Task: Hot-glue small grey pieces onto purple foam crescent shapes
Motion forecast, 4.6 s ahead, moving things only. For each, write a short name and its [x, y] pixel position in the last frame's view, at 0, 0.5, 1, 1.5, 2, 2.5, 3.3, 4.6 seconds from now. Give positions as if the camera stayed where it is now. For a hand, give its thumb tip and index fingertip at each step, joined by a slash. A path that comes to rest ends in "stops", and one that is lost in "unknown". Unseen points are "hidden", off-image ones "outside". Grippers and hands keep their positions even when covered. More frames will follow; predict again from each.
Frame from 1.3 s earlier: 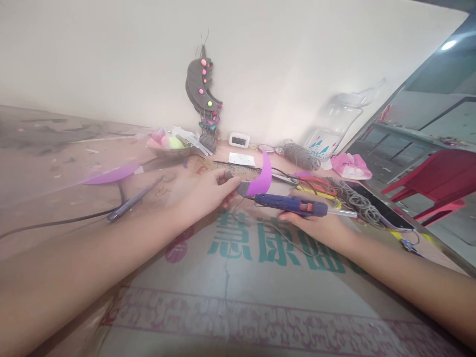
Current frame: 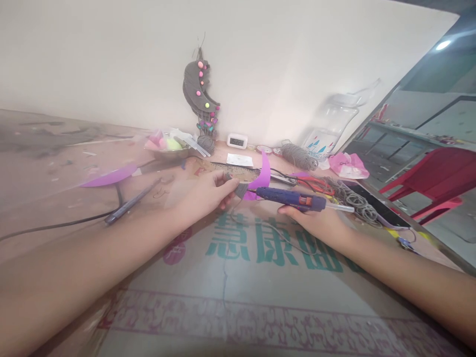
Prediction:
right hand: [278, 207]/[286, 205] [279, 203]/[289, 204] [282, 208]/[283, 202] [278, 214]/[282, 211] [278, 211]/[286, 211] [276, 212]/[287, 214] [275, 213]/[287, 215] [278, 211]/[284, 208]

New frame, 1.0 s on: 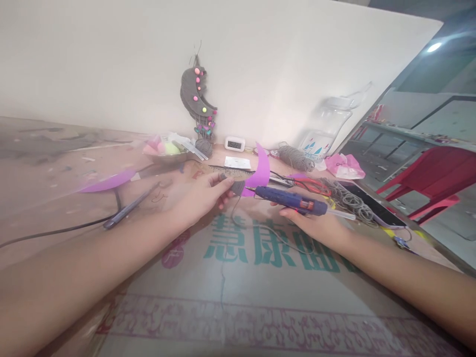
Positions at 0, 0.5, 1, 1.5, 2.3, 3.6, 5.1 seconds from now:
dark blue hot glue gun: [293, 201] [287, 205] [288, 205] [287, 206] [285, 207] [287, 204] [331, 154]
right hand: [278, 209]/[280, 204] [275, 215]/[279, 213] [274, 212]/[283, 213] [273, 214]/[284, 215] [272, 215]/[284, 217] [275, 212]/[282, 209] [313, 165]/[303, 184]

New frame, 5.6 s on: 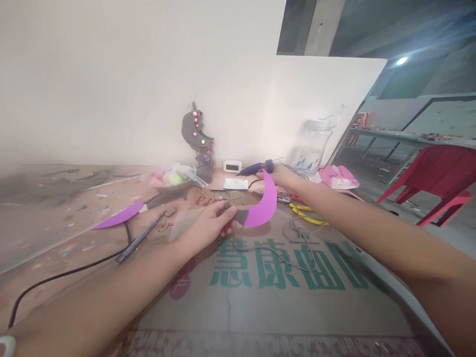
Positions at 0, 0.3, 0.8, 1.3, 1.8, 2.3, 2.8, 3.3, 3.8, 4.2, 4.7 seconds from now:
purple foam crescent with grey-wrapped tip: [260, 212] [260, 212] [248, 189] [246, 193] [253, 218] [262, 228] [264, 232] [260, 233] [262, 233] [260, 230] [262, 235]
left hand: [240, 208]/[231, 219] [239, 207]/[232, 218] [234, 203]/[232, 208] [235, 204]/[232, 208] [239, 212]/[238, 203] [249, 233]/[249, 221] [252, 235]/[247, 223] [244, 234]/[243, 220] [241, 233]/[243, 217] [237, 228]/[244, 210] [240, 231]/[248, 212]

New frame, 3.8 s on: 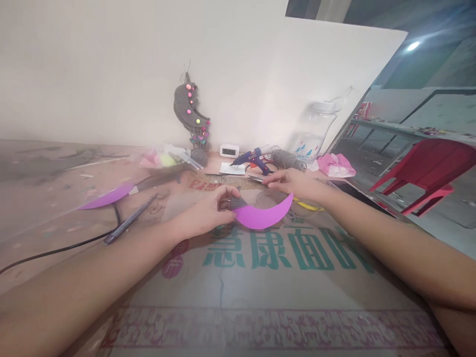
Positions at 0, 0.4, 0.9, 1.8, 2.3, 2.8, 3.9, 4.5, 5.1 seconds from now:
left hand: [237, 217]/[239, 201] [233, 212]/[240, 193] [236, 214]/[244, 196] [238, 207]/[247, 197] [237, 205]/[246, 197] [236, 206]/[246, 196] [239, 199]/[235, 211] [239, 199]/[233, 210] [240, 203]/[237, 211]
right hand: [266, 187]/[262, 185] [253, 192]/[243, 184] [248, 202]/[246, 201] [249, 198]/[252, 203] [249, 199]/[255, 205] [250, 197]/[257, 205] [247, 204]/[250, 207] stops

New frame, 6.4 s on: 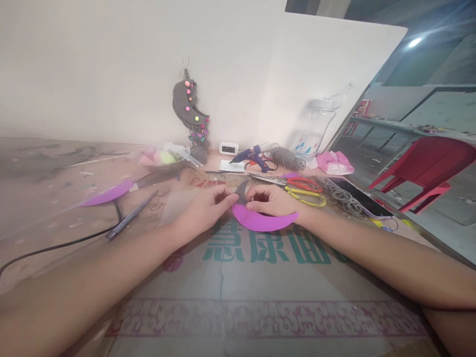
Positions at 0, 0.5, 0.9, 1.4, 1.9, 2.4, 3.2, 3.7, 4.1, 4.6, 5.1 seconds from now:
purple foam crescent with grey-wrapped tip: [256, 220] [256, 216] [256, 218] [257, 223] [255, 223] [262, 251] [263, 242] [256, 214] [256, 216] stops
small metal thread snips: hidden hidden hidden hidden hidden [213, 198] [209, 191] [259, 183] [259, 197] [258, 201] [257, 202]
left hand: [238, 196]/[232, 207] [239, 196]/[233, 207] [238, 195]/[233, 207] [238, 194]/[233, 210] [237, 201]/[233, 212] [248, 216]/[239, 227] [247, 214]/[239, 222] [242, 203]/[241, 211] [244, 204]/[240, 212] stops
right hand: [245, 207]/[247, 205] [248, 200]/[251, 203] [249, 195]/[252, 204] [245, 206]/[250, 210] [245, 204]/[249, 209] [248, 187]/[242, 181] [222, 189]/[220, 191] [269, 187]/[253, 182] [267, 201]/[257, 193] [266, 204]/[256, 196] [266, 205]/[254, 197]

